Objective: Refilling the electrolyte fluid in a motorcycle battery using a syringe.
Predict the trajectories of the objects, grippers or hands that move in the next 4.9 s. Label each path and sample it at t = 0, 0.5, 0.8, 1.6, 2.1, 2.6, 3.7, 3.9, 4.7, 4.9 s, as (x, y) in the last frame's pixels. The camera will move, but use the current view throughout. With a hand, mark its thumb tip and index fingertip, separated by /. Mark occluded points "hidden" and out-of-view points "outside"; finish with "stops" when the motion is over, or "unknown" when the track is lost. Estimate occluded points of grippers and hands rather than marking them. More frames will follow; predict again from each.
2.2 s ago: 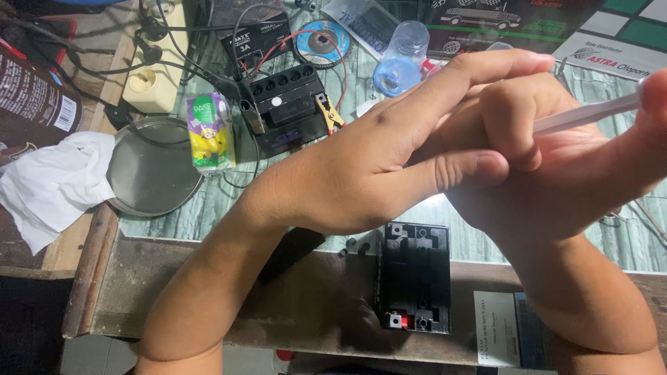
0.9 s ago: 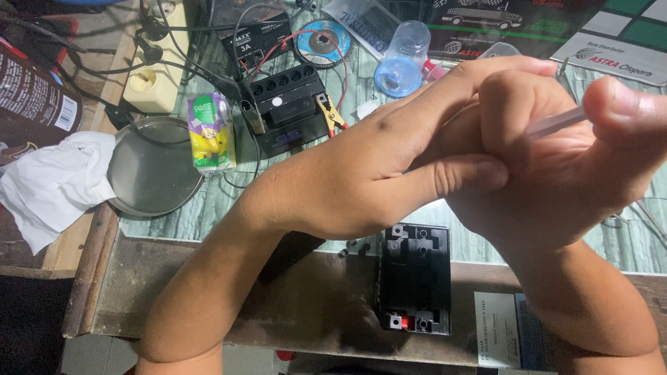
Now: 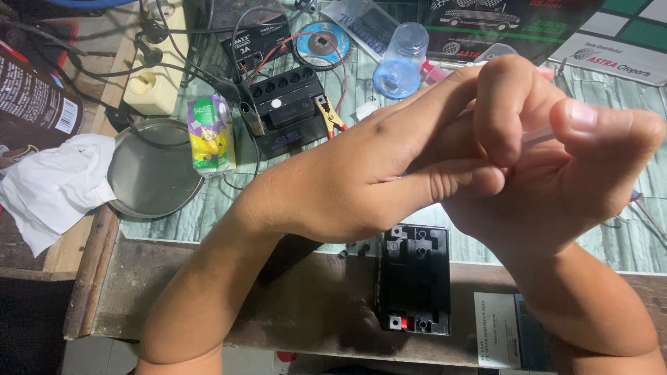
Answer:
clear plastic syringe with blue needle hub: (532, 139) (529, 146) (525, 149) hidden hidden hidden (493, 249) (492, 259) (443, 267) (440, 270)
left hand: (466, 189)/(498, 111) (470, 197)/(512, 113) (482, 199)/(517, 117) (475, 202)/(515, 131) (471, 212)/(513, 140) (470, 192)/(472, 87) (398, 319)/(395, 301) (400, 317)/(388, 298) (396, 323)/(377, 288) (394, 323)/(376, 288)
right hand: (582, 102)/(511, 160) (572, 105)/(504, 168) (551, 111)/(507, 166) (531, 125)/(508, 169) (518, 135)/(506, 170) outside/(632, 173) (503, 248)/(525, 209) (499, 254)/(527, 215) (425, 267)/(451, 234) (422, 269)/(446, 238)

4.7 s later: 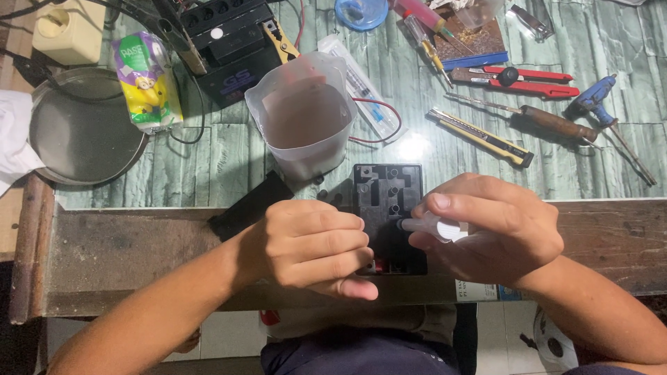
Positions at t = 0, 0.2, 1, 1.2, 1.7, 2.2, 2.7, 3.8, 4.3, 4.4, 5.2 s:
clear plastic syringe with blue needle hub: (429, 226) (426, 230) (420, 243) (421, 242) (420, 246) (423, 260) (419, 263) (431, 273) (430, 271) (430, 271) (437, 275)
left hand: (378, 287)/(356, 251) (376, 290)/(354, 252) (394, 252)/(397, 224) (398, 254)/(402, 226) (404, 256)/(399, 228) (404, 255)/(400, 233) (400, 260)/(405, 240) (407, 259)/(406, 243) (406, 257)/(407, 241) (408, 258)/(408, 240) (408, 265)/(411, 242)
right hand: (409, 225)/(441, 190) (405, 228)/(434, 195) (400, 241)/(430, 211) (404, 240)/(428, 209) (425, 257)/(420, 220) (428, 278)/(419, 241) (444, 315)/(433, 280) (482, 337)/(466, 309) (497, 340)/(481, 320) (506, 344)/(491, 326) (518, 345)/(504, 326)

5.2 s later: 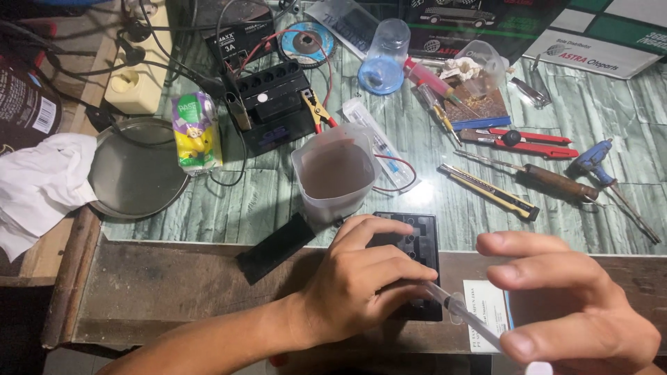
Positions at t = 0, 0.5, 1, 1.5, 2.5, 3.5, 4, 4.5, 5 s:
clear plastic syringe with blue needle hub: (453, 304) (452, 299) (466, 292) (560, 274) (493, 174) (477, 183) (454, 184) (441, 186) (579, 168)
left hand: (425, 297)/(428, 275) (406, 286)/(413, 272) (421, 292)/(411, 261) (413, 332)/(369, 321) (417, 336)/(384, 324) (417, 337)/(385, 325) (423, 340)/(387, 328) (423, 339)/(386, 330) (416, 336)/(381, 329)
right hand: (531, 369)/(517, 350) (460, 321)/(445, 264) (537, 299)/(469, 274) (574, 273)/(580, 235) (593, 102)/(482, 168) (546, 179)/(497, 169) (463, 215)/(521, 176) (450, 216)/(484, 178) (652, 165)/(638, 147)

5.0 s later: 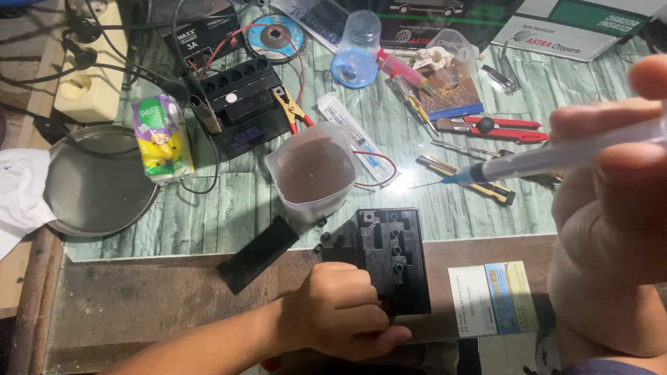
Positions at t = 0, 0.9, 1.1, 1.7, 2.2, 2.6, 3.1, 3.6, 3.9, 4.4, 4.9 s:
clear plastic syringe with blue needle hub: (552, 158) (432, 234) (428, 234) (418, 238) (420, 237) (417, 237) (417, 238) (424, 236) (417, 235) stops
left hand: (405, 333)/(370, 329) (406, 339)/(364, 335) (406, 339)/(369, 334) (402, 297)/(391, 270) (408, 304)/(415, 245) (409, 313)/(414, 252) (411, 317)/(420, 247) (409, 302)/(410, 254) (409, 264)/(403, 232) (400, 242)/(404, 228) (400, 240)/(405, 224)
right hand: (619, 153)/(605, 136) (424, 241)/(452, 223) (417, 242)/(445, 224) (415, 242)/(438, 229) (420, 242)/(436, 224) (414, 243)/(432, 227) (415, 244)/(433, 222) (423, 247)/(433, 221) (417, 246)/(433, 221) (420, 254)/(443, 241) (429, 256)/(488, 243)

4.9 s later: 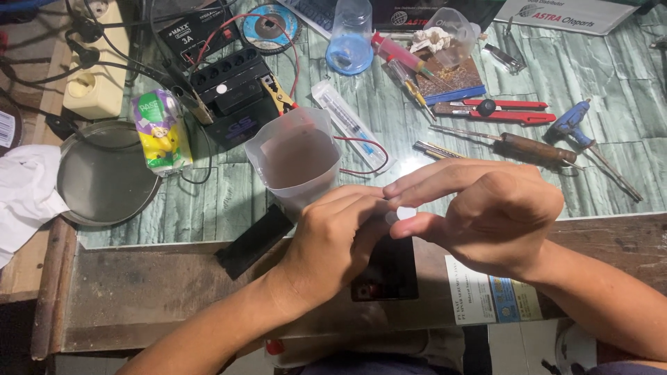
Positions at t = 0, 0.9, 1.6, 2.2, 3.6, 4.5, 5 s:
left hand: (387, 220)/(391, 204) (390, 223)/(390, 207) (389, 228)/(388, 210) (394, 226)/(386, 211) (400, 222)/(386, 214) stops
right hand: (408, 232)/(465, 217) (414, 232)/(479, 218) (416, 235)/(493, 226) (420, 235)/(495, 225) (418, 244)/(509, 232) (412, 246)/(506, 233) (410, 243)/(501, 228)

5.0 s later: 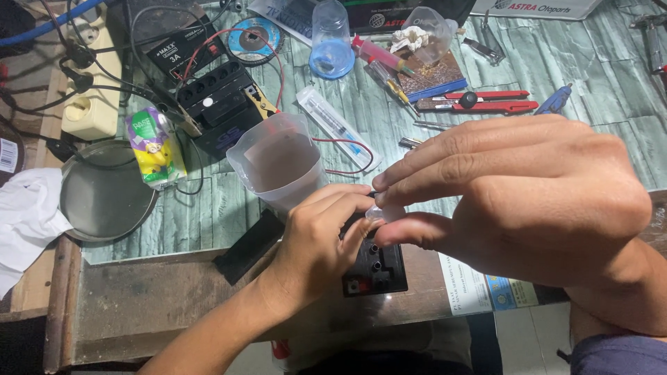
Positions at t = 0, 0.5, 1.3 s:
clear plastic syringe with blue needle hub: (380, 214) (381, 213) (366, 220)
left hand: (382, 218)/(370, 209) (380, 219)/(372, 208) (373, 223)/(357, 220)
right hand: (373, 230)/(455, 210) (374, 231)/(457, 215) (360, 250)/(319, 190)

